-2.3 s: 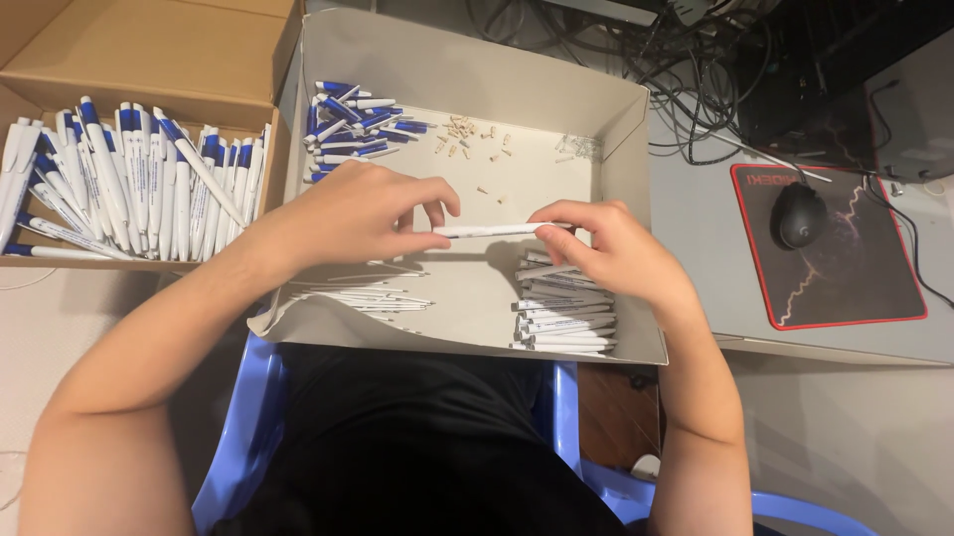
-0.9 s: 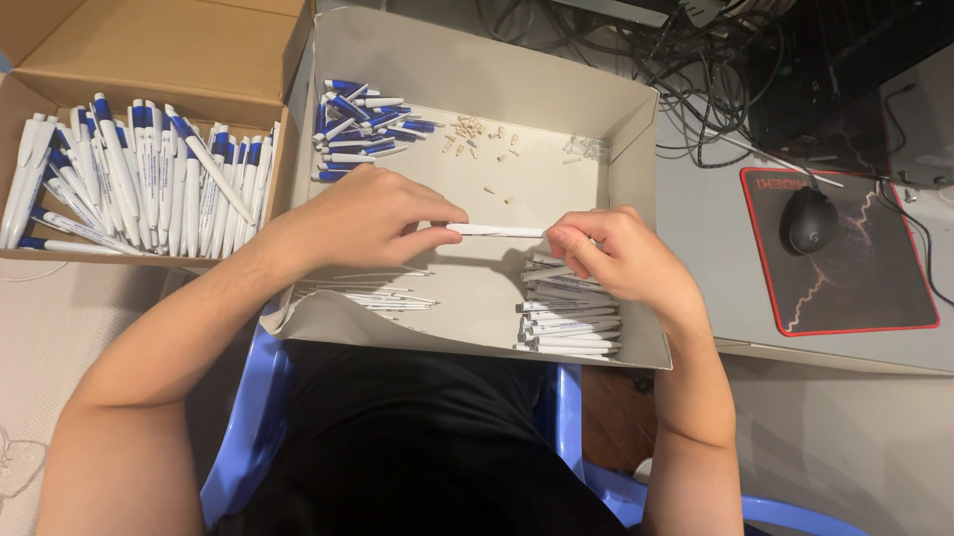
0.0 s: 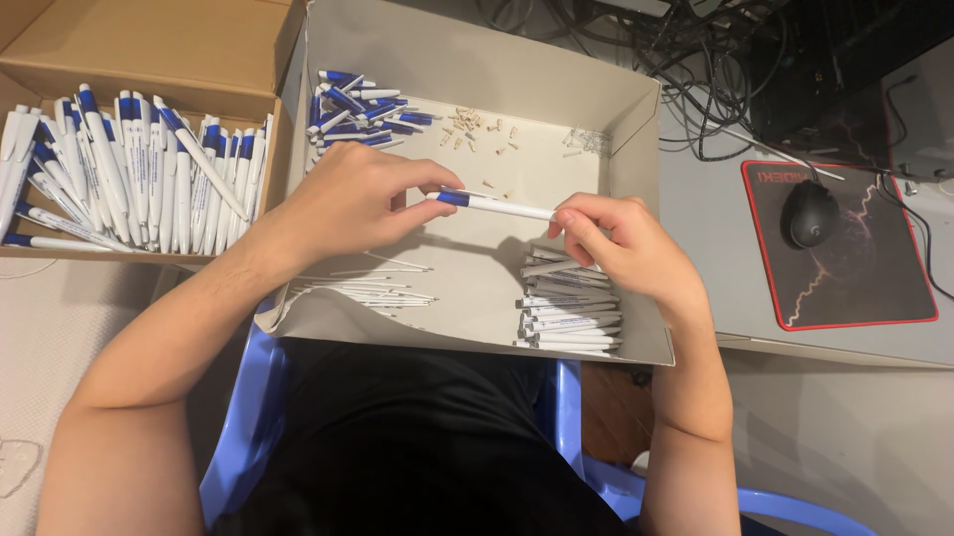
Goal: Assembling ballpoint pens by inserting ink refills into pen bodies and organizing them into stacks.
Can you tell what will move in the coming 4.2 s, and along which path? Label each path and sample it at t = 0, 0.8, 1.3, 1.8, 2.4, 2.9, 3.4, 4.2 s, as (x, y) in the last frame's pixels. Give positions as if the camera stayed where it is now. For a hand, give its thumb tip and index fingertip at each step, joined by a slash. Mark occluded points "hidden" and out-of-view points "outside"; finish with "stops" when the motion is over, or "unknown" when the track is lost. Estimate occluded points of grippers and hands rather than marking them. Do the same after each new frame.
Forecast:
left hand: (445, 207)/(458, 191) (447, 210)/(453, 200) (448, 213)/(452, 202) (446, 215)/(454, 203) (456, 237)/(472, 205) (460, 225)/(473, 213) (452, 217)/(458, 217) (458, 237)/(474, 207)

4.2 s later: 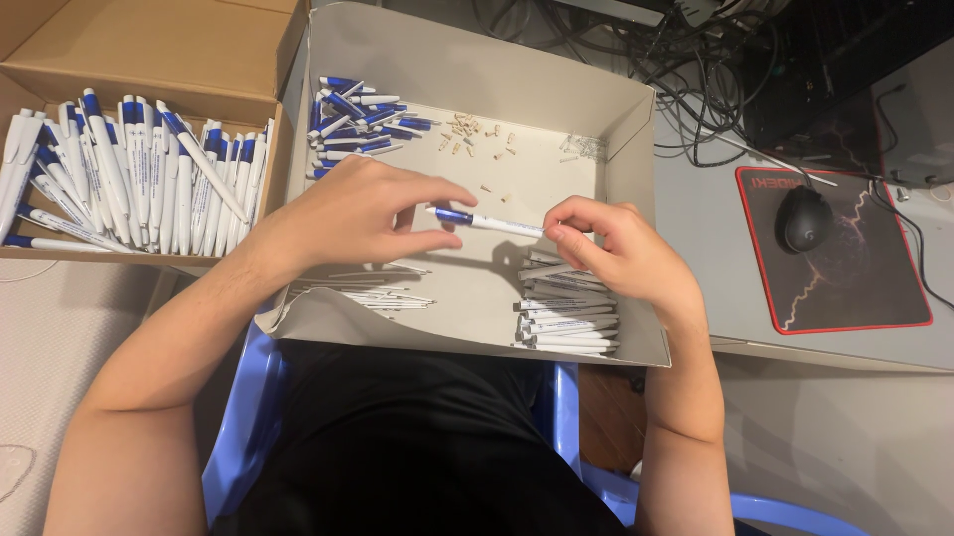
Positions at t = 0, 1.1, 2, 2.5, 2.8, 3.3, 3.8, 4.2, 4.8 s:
white pen barrel: (516, 228) (514, 234) (516, 235) (517, 233) (515, 234) (521, 231) (525, 214) (528, 206) (524, 213)
blue pen cap: (452, 216) (450, 221) (451, 223) (451, 219) (448, 219) (454, 220) (444, 186) (440, 180) (444, 88)
left hand: (456, 239)/(472, 210) (450, 232)/(452, 229) (451, 230)/(455, 228) (452, 235)/(461, 218) (453, 229)/(452, 227) (443, 203)/(426, 234) (443, 200)/(451, 178) (440, 196)/(445, 170) (432, 88)/(439, 83)

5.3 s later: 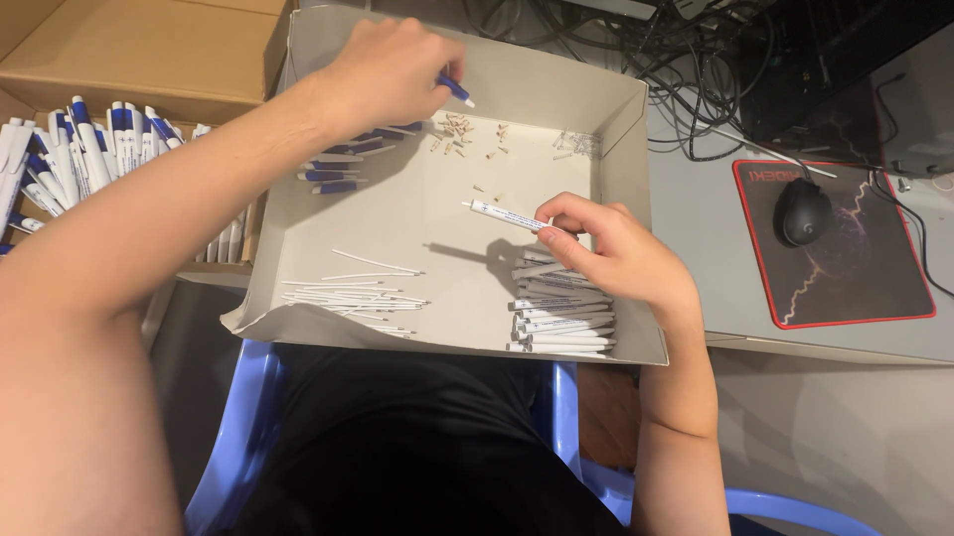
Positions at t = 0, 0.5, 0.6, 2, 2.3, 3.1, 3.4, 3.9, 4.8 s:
white pen barrel: (513, 217) (511, 220) (511, 219) (511, 223) (517, 230) (544, 229) (560, 239) (563, 267) (550, 267)
blue pen cap: (455, 88) (366, 83) (355, 79) (326, 80) stops
thin white ink refill: hidden hidden hidden hidden hidden (470, 213) (446, 213) (416, 202) (445, 230)
small metal spring: hidden hidden hidden hidden hidden hidden (499, 222) (469, 207) (495, 238)
left hand: (432, 85)/(445, 84) (354, 82)/(334, 79) (323, 71)/(317, 78) (462, 205)/(444, 204) (465, 213)/(442, 213) (416, 200)/(401, 210) (389, 201)/(385, 213) (350, 195)/(349, 203) (383, 223)/(386, 223)
right hand: (542, 232)/(543, 237) (540, 234)/(541, 241) (541, 234)/(542, 241) (546, 237)/(521, 231) (541, 246)/(510, 236) (574, 246)/(546, 234) (589, 254)/(561, 242) (590, 274)/(564, 260) (559, 298)/(563, 283)

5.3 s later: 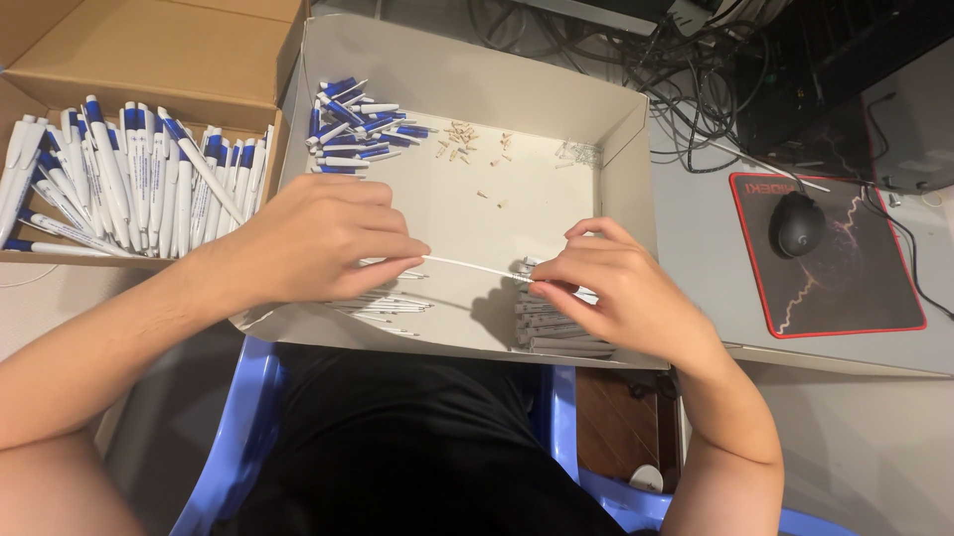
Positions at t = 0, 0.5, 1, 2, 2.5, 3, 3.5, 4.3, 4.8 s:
thin white ink refill: (474, 266) (401, 266) hidden hidden hidden hidden hidden hidden hidden
small metal spring: (523, 277) (546, 247) (581, 157) hidden hidden hidden hidden hidden hidden
white pen with blue cap: (203, 168) (203, 168) (203, 168) (203, 168) (204, 180) (261, 113) (494, 266) (492, 256) (493, 257)
left hand: (415, 254)/(409, 260) (354, 262)/(352, 257) (316, 281)/(313, 289) (183, 181)/(207, 165) (198, 184)/(207, 183) (251, 119)/(276, 99) (462, 264)/(483, 251) (434, 250)/(443, 247) (440, 258)/(451, 243)
right hand: (536, 287)/(535, 287) (552, 253)/(540, 254) (597, 161)/(585, 164) (586, 136)/(581, 152) (588, 134)/(582, 151) (606, 119)/(595, 135) (521, 283)/(504, 254) (551, 265)/(528, 263) (552, 260)/(532, 268)

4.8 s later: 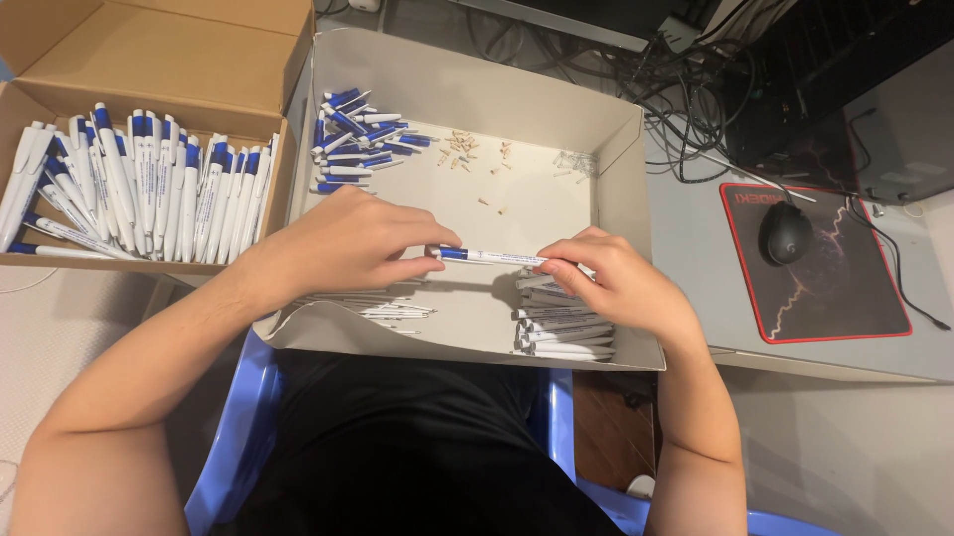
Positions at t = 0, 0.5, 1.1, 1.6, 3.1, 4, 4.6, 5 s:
left hand: (442, 262)/(452, 247) (441, 266)/(450, 261) (440, 261)/(431, 269) (440, 249)/(430, 260) (452, 269)/(438, 263) (431, 248)/(448, 238) (434, 251)/(457, 237) (435, 250)/(459, 235)
right hand: (550, 265)/(530, 273) (550, 266)/(545, 285) (544, 269)/(545, 289) (541, 267)/(546, 293) (546, 272)/(553, 289) (553, 274)/(540, 275) (550, 277)/(547, 275) (553, 269)/(543, 282)

